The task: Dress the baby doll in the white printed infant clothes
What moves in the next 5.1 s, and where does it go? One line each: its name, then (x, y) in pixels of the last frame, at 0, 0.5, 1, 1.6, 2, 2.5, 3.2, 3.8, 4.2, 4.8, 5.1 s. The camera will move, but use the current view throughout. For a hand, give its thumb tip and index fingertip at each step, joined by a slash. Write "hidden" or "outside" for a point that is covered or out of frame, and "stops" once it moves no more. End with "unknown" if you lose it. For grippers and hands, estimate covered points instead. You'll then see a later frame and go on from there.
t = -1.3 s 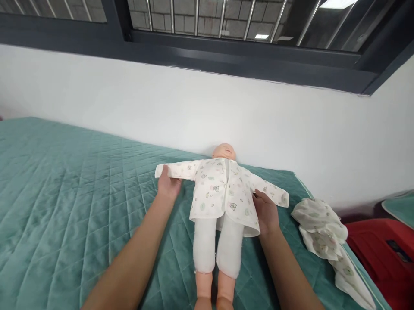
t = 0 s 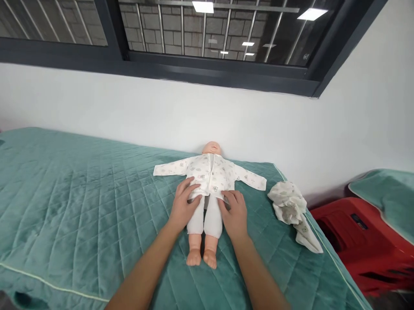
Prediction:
white printed baby pants: (292, 209) (292, 209) (292, 209) (289, 207) (270, 212) (263, 297) hidden hidden hidden hidden hidden
left hand: (200, 195)/(201, 185) (188, 186)/(189, 187) (175, 184)/(169, 185) (168, 205)/(164, 199) (177, 213)/(182, 205) unknown
right hand: (220, 198)/(218, 193) (237, 189)/(237, 196) (246, 195)/(246, 203) (287, 198)/(296, 196) (269, 186)/(272, 191) unknown

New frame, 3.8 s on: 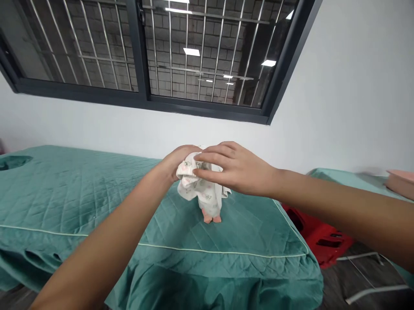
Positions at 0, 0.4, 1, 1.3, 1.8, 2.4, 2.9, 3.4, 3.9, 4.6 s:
white printed baby pants: (204, 184) (217, 191) (219, 183) (240, 180) (221, 188) (215, 194) (224, 193) (216, 198) (220, 205) (215, 201)
right hand: (211, 175)/(197, 169) (205, 164)/(202, 170) (233, 131)/(234, 129) (234, 135)/(240, 134) (229, 144)/(236, 151) (233, 154)/(232, 159) (229, 154)/(225, 165) (219, 180)/(217, 186) (229, 168)/(221, 174) (227, 162)/(217, 168)

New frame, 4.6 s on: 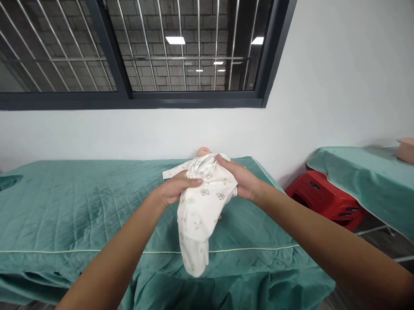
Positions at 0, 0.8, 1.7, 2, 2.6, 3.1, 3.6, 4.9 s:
white printed baby pants: (204, 203) (207, 213) (208, 206) (208, 200) (207, 196) (205, 194) (201, 190) (203, 191)
left hand: (203, 181)/(211, 173) (212, 187)/(212, 191) (218, 183)/(220, 185) (218, 171)/(218, 175) (213, 169)/(209, 171) (205, 166)/(204, 169) stops
right hand: (215, 156)/(205, 164) (216, 193)/(212, 195) (227, 188)/(223, 185) (225, 179)/(222, 178) (221, 174)/(223, 178) (220, 174)/(223, 177) (207, 174)/(204, 171) (206, 178)/(207, 179)

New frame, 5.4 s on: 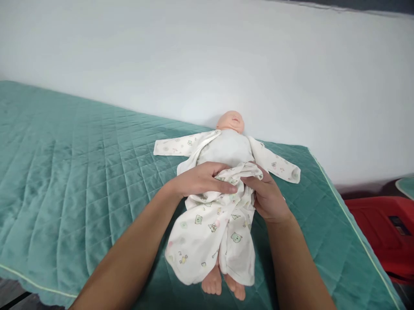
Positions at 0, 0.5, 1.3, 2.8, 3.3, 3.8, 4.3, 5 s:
left hand: (240, 188)/(240, 181) (235, 181)/(242, 169) (237, 187)/(242, 178) (236, 188)/(242, 176) (235, 165)/(233, 165) (242, 191)/(244, 183) (236, 171)/(241, 169) (237, 173)/(238, 171)
right hand: (239, 175)/(239, 171) (234, 174)/(231, 169) (238, 173)/(236, 171) (236, 174)/(231, 170) (224, 194)/(219, 181) (234, 180)/(229, 171) (229, 181)/(223, 171) (225, 181)/(222, 172)

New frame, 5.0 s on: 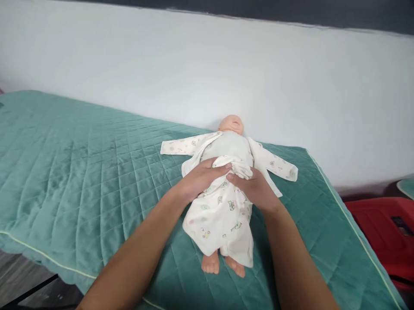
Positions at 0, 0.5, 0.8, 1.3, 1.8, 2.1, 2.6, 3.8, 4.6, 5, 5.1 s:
white printed baby pants: (222, 211) (226, 237) (232, 251) (218, 257) (221, 254) (223, 253) (224, 249) (217, 214) stops
baby doll: (228, 154) (228, 154) (225, 171) stops
left hand: (236, 164)/(238, 164) (213, 212)/(222, 205) (217, 269)/(216, 252) (190, 282)/(191, 267) (196, 270)/(207, 254) (193, 276)/(208, 238) (199, 229)/(199, 226) (199, 166)/(202, 163) (199, 192)/(198, 184) (198, 185)/(199, 178) (199, 181)/(200, 173)
right hand: (226, 174)/(223, 167) (215, 196)/(221, 197) (223, 200)/(220, 203) (220, 208)/(219, 209) (219, 209)/(220, 212) (225, 208)/(223, 210) (225, 210)/(220, 208) (225, 186)/(230, 192) (222, 188)/(226, 188) (224, 190)/(222, 184) (225, 189)/(222, 183)

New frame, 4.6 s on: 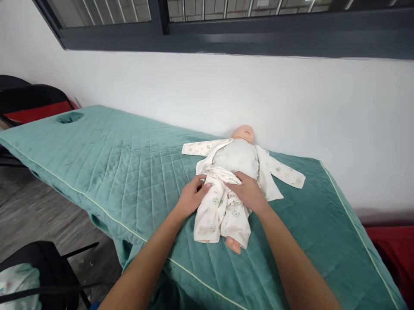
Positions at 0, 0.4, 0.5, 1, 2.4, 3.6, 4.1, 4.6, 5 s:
left hand: (208, 183)/(208, 178) (208, 178)/(210, 173) (209, 175)/(210, 170) (204, 165)/(206, 165) (228, 175)/(226, 175) (215, 167)/(215, 166) (216, 167)/(214, 165) (215, 167)/(215, 166) (217, 170)/(219, 167)
right hand: (226, 181)/(230, 183) (228, 184)/(227, 180) (229, 183)/(228, 179) (235, 178)/(230, 174) (241, 173)/(233, 176) (253, 180)/(255, 181) (254, 180)/(253, 179) (250, 175)/(249, 172) (250, 176)/(249, 172)

